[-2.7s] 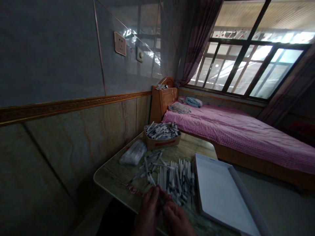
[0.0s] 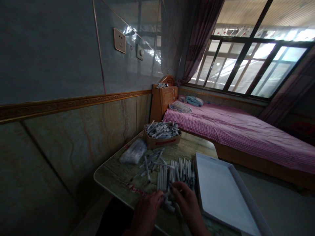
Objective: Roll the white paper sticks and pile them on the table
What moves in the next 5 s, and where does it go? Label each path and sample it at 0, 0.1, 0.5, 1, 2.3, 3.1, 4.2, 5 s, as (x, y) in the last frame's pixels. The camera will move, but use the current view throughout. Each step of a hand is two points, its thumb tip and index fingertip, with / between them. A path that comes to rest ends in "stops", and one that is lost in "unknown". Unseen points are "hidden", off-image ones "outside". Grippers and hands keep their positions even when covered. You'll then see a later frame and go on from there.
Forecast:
white paper stick: (166, 193) (166, 193) (165, 193) (167, 192) (153, 186) (152, 184) (161, 180) (136, 176)
left hand: (160, 200)/(166, 202) (160, 199)/(165, 201) (161, 197)/(165, 201) (161, 196)/(165, 198) (155, 182)/(154, 179) (153, 180)/(153, 178) (155, 186)/(151, 174) (139, 173)/(139, 170)
right hand: (172, 189)/(172, 193) (173, 187)/(174, 196) (173, 187)/(173, 193) (171, 187)/(172, 193) (177, 183)/(174, 181) (167, 201)/(169, 213) (175, 186)/(172, 184) (175, 210)/(175, 216)

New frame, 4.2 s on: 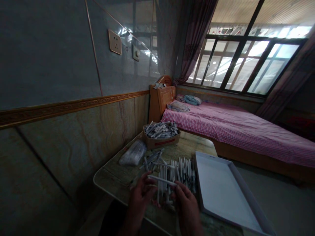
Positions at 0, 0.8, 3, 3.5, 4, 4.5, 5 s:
white paper stick: (162, 180) (136, 178) (163, 195) (160, 186) (157, 182) (156, 185) (156, 185)
left hand: (156, 186)/(152, 174) (139, 174)/(139, 171) (160, 197)/(168, 199) (155, 183)/(160, 181) (159, 183)/(159, 186) (160, 185)/(157, 186) (160, 186)/(158, 186)
right hand: (176, 186)/(173, 184) (177, 209)/(177, 215) unknown

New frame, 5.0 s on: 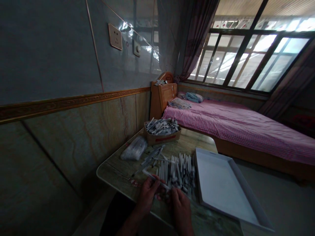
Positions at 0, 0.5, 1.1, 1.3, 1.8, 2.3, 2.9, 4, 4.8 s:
white paper stick: (156, 179) (156, 179) (156, 179) (155, 180) (152, 178) (146, 176) (162, 178) (148, 174) hidden
left hand: (160, 180)/(158, 180) (160, 180)/(158, 181) (159, 180)/(157, 180) (159, 179)/(156, 179) (155, 177)/(153, 178) (150, 175)/(151, 177) (161, 179)/(164, 180) (149, 170)/(151, 169) (162, 206)/(161, 210)
right hand: (173, 188)/(170, 200) (173, 190)/(169, 198) (172, 189)/(169, 190) (171, 187)/(168, 193) (170, 182)/(168, 190) (166, 191)/(162, 190) (173, 178)/(172, 177) (177, 196)/(173, 186) (167, 207)/(165, 213)

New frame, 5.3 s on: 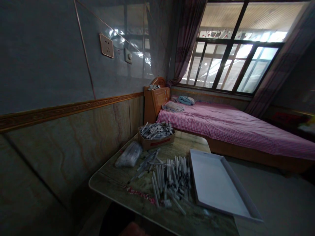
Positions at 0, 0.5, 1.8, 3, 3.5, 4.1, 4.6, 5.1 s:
white paper stick: hidden hidden (160, 164) (150, 179) (145, 182) (145, 182) (146, 181) (138, 176)

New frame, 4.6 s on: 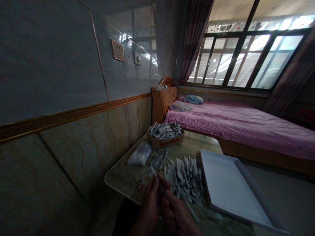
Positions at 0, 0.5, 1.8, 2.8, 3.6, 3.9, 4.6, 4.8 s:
white paper stick: (157, 180) (150, 174) (150, 179) (176, 198) stops
left hand: (159, 177)/(161, 179) (155, 170)/(154, 175) (151, 175)/(153, 177) (174, 201)/(174, 199) stops
right hand: (166, 191)/(165, 204) (167, 197)/(166, 203) (167, 202)/(160, 194) (186, 196)/(184, 202) (185, 196)/(183, 198) (185, 197)/(182, 200) (185, 196)/(184, 201) (185, 197)/(183, 196)

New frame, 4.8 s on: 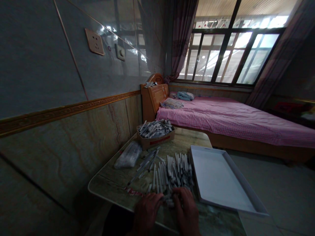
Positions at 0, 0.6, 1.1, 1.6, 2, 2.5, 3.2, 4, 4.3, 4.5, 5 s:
white paper stick: (166, 196) (166, 197) (167, 196) (166, 197) (165, 195) (160, 189) (155, 186) hidden hidden hidden hidden
left hand: (162, 201)/(163, 197) (163, 201)/(164, 197) (162, 201)/(163, 198) (162, 202)/(163, 198) (159, 200)/(160, 197) (153, 194)/(156, 190) (150, 194)/(153, 188) (152, 193)/(155, 189) (153, 193)/(156, 190) (153, 194)/(157, 191) (149, 191)/(152, 185)
right hand: (175, 195)/(173, 194) (174, 194)/(174, 198) (174, 195)/(173, 198) (175, 196)/(172, 197) (173, 191)/(172, 195) (174, 183)/(170, 182) (152, 176)/(151, 175) (162, 179)/(160, 181) (165, 181)/(162, 184) (168, 179)/(166, 183) (191, 167)/(192, 171)

